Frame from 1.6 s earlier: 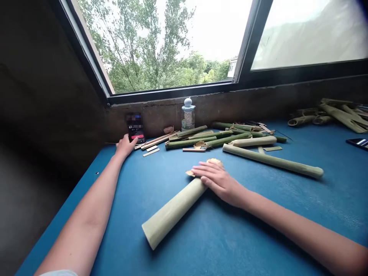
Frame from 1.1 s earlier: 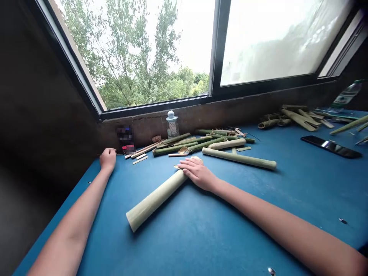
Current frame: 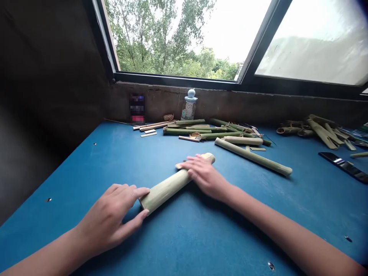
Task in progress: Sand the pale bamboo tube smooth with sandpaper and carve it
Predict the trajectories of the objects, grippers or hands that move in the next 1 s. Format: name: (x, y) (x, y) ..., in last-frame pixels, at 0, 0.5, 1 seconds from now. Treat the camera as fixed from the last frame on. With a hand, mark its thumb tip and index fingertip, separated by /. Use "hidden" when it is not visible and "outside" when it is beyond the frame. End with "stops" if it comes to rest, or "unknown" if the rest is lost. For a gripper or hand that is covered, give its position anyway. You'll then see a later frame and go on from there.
pale bamboo tube: (177, 182) (174, 176) (46, 146)
piece of sandpaper: (191, 163) (220, 145) (211, 150)
left hand: (143, 214)/(149, 197) (134, 198)/(138, 182) (114, 183)/(118, 174)
right hand: (190, 172)/(179, 167) (221, 138)/(216, 142) (221, 137)/(207, 142)

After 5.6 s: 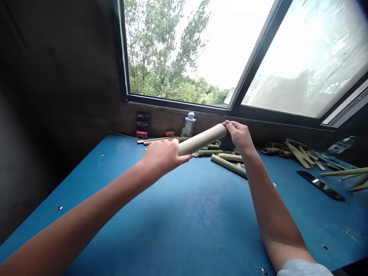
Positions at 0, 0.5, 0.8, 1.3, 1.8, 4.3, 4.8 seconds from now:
pale bamboo tube: (201, 140) (198, 136) (196, 148) (193, 146) (198, 155) (223, 148) (218, 146)
piece of sandpaper: (225, 132) (216, 138) (211, 139) (211, 138) (240, 127) (238, 119) (232, 119)
left hand: (194, 157)/(176, 154) (185, 152)/(171, 144) (183, 161)/(171, 153) (183, 159)/(170, 152) (196, 155)/(187, 164) (142, 137)/(137, 134) (141, 133)/(138, 135)
right hand: (224, 121)/(219, 127) (231, 116)/(212, 121) (217, 123)/(207, 130) (209, 129)/(202, 136) (235, 116)/(224, 128) (231, 113)/(225, 119) (227, 113)/(222, 116)

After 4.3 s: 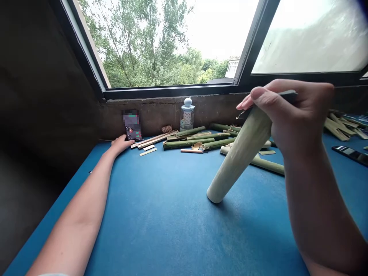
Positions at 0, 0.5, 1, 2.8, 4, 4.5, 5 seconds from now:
pale bamboo tube: (240, 155) (233, 155) (233, 154) (230, 160) (250, 158) (220, 184) (213, 186)
piece of sandpaper: (266, 102) (254, 105) (253, 104) (244, 111) (280, 114) (242, 162) (225, 172)
right hand: (250, 93)/(239, 105) (245, 95)/(234, 103) (244, 94)/(236, 99) (232, 100)/(221, 114) (301, 117)/(284, 114) (237, 162)/(232, 161) (214, 180)/(206, 173)

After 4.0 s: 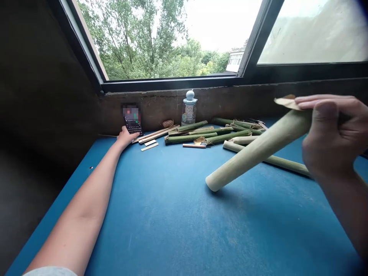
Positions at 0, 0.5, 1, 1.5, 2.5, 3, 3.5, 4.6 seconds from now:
pale bamboo tube: (259, 151) (224, 179) (218, 181) (216, 176) (217, 177) (216, 176) (216, 176) (221, 182)
piece of sandpaper: (296, 103) (247, 156) (230, 166) (233, 160) (232, 164) (236, 161) (234, 162) (232, 169)
left hand: (140, 134)/(130, 128) (132, 129)/(131, 127) (132, 128)/(131, 129) (138, 136)/(131, 127) (137, 132)/(132, 127) (136, 133)/(132, 128) (129, 128)/(130, 130) (135, 129)/(132, 128)
right hand: (320, 106)/(302, 102) (242, 156)/(237, 155) (218, 175)/(210, 167) (218, 172)/(208, 165) (218, 176)/(206, 168) (220, 173)/(208, 164) (224, 168)/(212, 161) (219, 181)/(205, 173)

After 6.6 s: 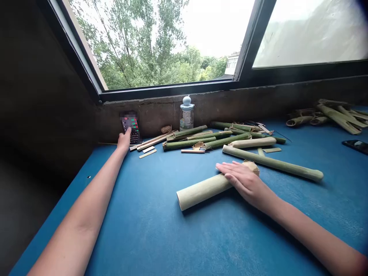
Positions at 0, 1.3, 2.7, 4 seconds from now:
pale bamboo tube: (217, 186) (221, 185) (212, 189) (217, 219)
piece of sandpaper: (240, 166) (246, 165) (230, 177) (197, 224)
left hand: (130, 128)/(127, 133) (132, 142)/(128, 137) unknown
right hand: (224, 179)/(211, 169) (231, 172)/(221, 167) (222, 186)/(215, 168) (200, 229)/(182, 215)

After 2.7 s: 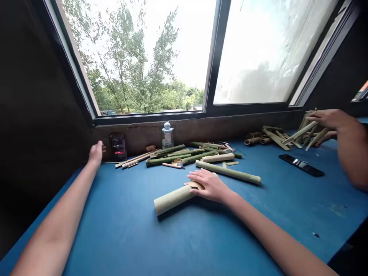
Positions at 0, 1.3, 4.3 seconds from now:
pale bamboo tube: (183, 195) (182, 215) (189, 136)
piece of sandpaper: (196, 184) (167, 219) (216, 141)
right hand: (189, 191)/(186, 178) (167, 221)/(156, 215) (220, 127)/(213, 130)

